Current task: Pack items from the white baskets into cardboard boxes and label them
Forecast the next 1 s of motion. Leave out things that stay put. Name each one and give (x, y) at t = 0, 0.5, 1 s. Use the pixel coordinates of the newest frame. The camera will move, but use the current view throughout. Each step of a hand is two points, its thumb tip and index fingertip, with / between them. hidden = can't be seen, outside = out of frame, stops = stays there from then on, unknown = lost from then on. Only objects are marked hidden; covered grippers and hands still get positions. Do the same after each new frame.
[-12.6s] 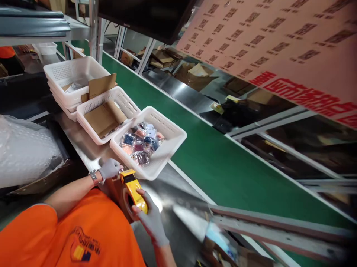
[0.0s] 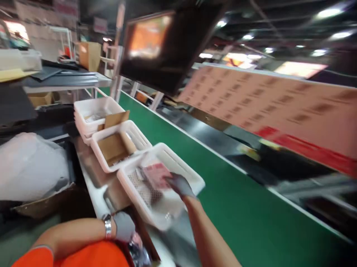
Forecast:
pink printed card: (157, 176) (150, 247) (138, 234)
right hand: (170, 181)/(167, 182) outside/(154, 253) (146, 256)/(141, 242)

